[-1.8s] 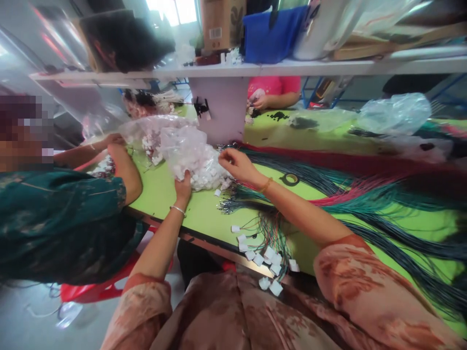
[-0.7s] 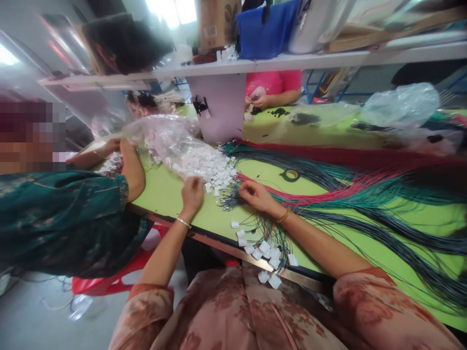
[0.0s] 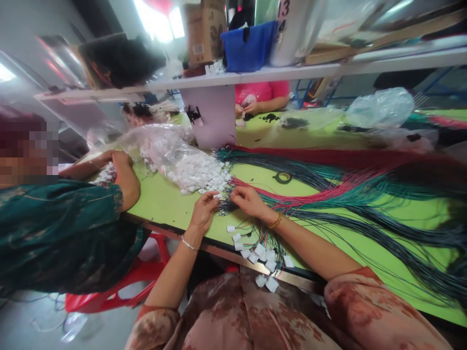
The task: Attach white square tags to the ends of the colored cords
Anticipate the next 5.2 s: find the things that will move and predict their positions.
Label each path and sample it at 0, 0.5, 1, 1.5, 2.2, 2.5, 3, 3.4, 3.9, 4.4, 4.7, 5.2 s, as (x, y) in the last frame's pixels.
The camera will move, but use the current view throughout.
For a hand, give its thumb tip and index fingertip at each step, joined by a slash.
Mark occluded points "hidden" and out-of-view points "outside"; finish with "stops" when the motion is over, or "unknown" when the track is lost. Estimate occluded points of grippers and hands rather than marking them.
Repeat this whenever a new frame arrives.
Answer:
white square tag: (217, 196) (231, 199) (234, 203) (231, 209) (229, 204) (228, 202) (228, 203) (229, 202) (231, 201) (232, 199) stops
left hand: (219, 199)/(217, 194) (231, 200)/(229, 196) (234, 201)/(234, 199) (232, 207)/(231, 203) (228, 202)/(226, 196) (227, 201)/(225, 199) (227, 200)/(226, 200) (228, 200)/(226, 200) (233, 199)/(229, 200) (233, 197)/(230, 197) (231, 199)/(228, 199) (232, 195)/(229, 195)
right hand: (231, 197)/(234, 202) (240, 202)/(242, 207) (236, 204)/(240, 210) (234, 207)/(238, 213) (246, 187)/(247, 190) (233, 192)/(234, 194) (239, 202)/(242, 206) (239, 204)/(243, 206) (236, 203)/(238, 207) (241, 180)/(242, 182) (244, 178)/(245, 177) (240, 193)/(242, 196)

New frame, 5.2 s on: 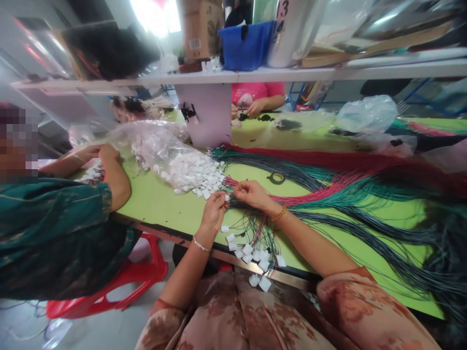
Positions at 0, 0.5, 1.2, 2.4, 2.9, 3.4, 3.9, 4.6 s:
white square tag: hidden hidden hidden (199, 195) (210, 197) (219, 198) (224, 199) (222, 194)
left hand: (226, 196)/(224, 195) (228, 196)/(225, 196) (232, 203)/(234, 201) (199, 193)/(197, 193) (210, 196)/(208, 194) (220, 197)/(217, 196) (224, 196)/(223, 195) (221, 191)/(223, 190)
right hand: (235, 194)/(236, 197) (238, 194)/(241, 199) (234, 198)/(238, 203) (237, 196)/(237, 198) (222, 197)/(224, 199) (226, 200)/(229, 203) (228, 197)/(231, 202) (230, 195)/(234, 200)

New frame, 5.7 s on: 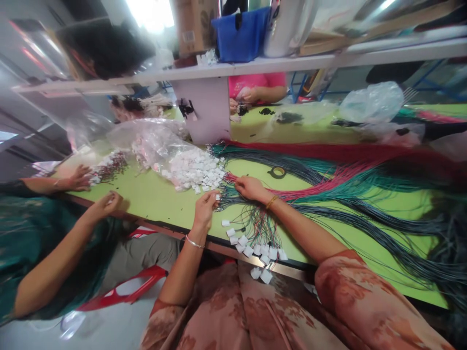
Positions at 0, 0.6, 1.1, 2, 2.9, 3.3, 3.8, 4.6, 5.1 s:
white square tag: (217, 197) (219, 195) (222, 191) (227, 193) (222, 194) (222, 191) (223, 192) (230, 195) hidden
left hand: (217, 193)/(218, 193) (219, 192)/(220, 191) (221, 187)/(221, 187) (227, 190)/(228, 190) (222, 191)/(223, 191) (222, 188)/(222, 187) (223, 188)/(222, 188) (230, 190)/(230, 191) (270, 238)/(275, 231)
right hand: (238, 187)/(239, 190) (235, 184)/(236, 186) (229, 184)/(232, 187) (233, 195)/(234, 197) (240, 174)/(240, 178) (223, 173)/(223, 175) (234, 190)/(238, 194) (233, 194)/(237, 197) (232, 203)/(232, 204)

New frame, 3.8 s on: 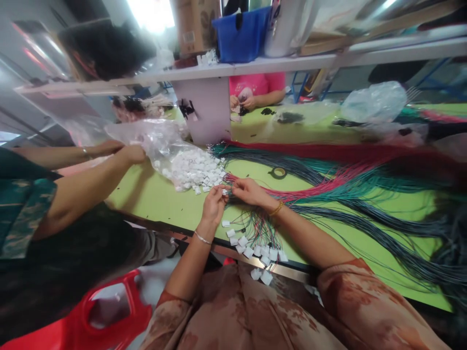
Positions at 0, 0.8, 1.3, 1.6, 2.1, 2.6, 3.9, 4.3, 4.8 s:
white square tag: hidden hidden hidden hidden (205, 192) (223, 194) stops
left hand: (223, 188)/(223, 188) (231, 191)/(231, 191) (271, 240)/(276, 232) (201, 192)/(203, 191) (208, 192)/(207, 189) (223, 193)/(222, 190) stops
right hand: (235, 191)/(238, 195) (234, 195)/(238, 198) (233, 204)/(232, 205) (232, 201)/(232, 202) (224, 193)/(225, 194) (231, 197)/(235, 200) (238, 189)/(238, 191) (241, 183)/(241, 185) (232, 178)/(237, 182)

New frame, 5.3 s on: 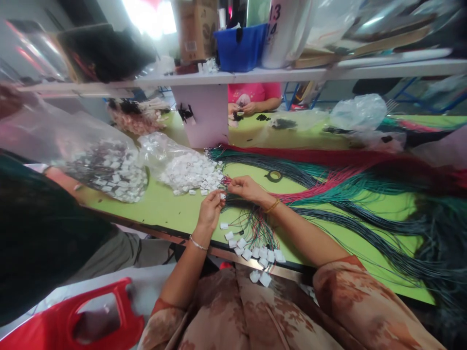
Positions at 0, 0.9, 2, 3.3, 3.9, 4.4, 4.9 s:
right hand: (228, 190)/(231, 192) (233, 198)/(237, 203) (229, 175)/(229, 177) (232, 195)/(238, 200) (233, 196)/(237, 201) (235, 192)/(237, 199) (231, 204)/(231, 205)

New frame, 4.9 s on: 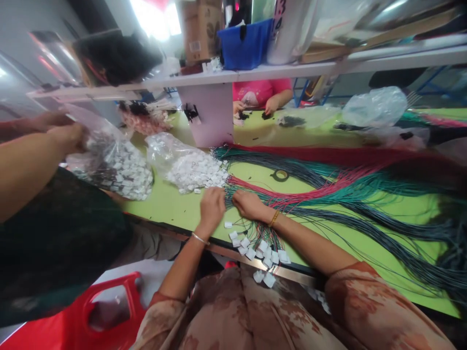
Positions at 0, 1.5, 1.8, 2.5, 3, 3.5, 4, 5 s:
left hand: (225, 197)/(229, 194) (228, 198)/(225, 195) (232, 202)/(229, 199) (225, 199)/(223, 197) (225, 198)/(224, 196) (227, 194)/(225, 192) (233, 195)/(231, 194) (235, 192)/(233, 191)
right hand: (235, 204)/(235, 204) (230, 199)/(235, 202) (231, 203)/(236, 207) (241, 189)/(243, 188) (244, 183)/(247, 185) (234, 191)/(239, 195) (235, 196)/(242, 201) (240, 178)/(241, 179)

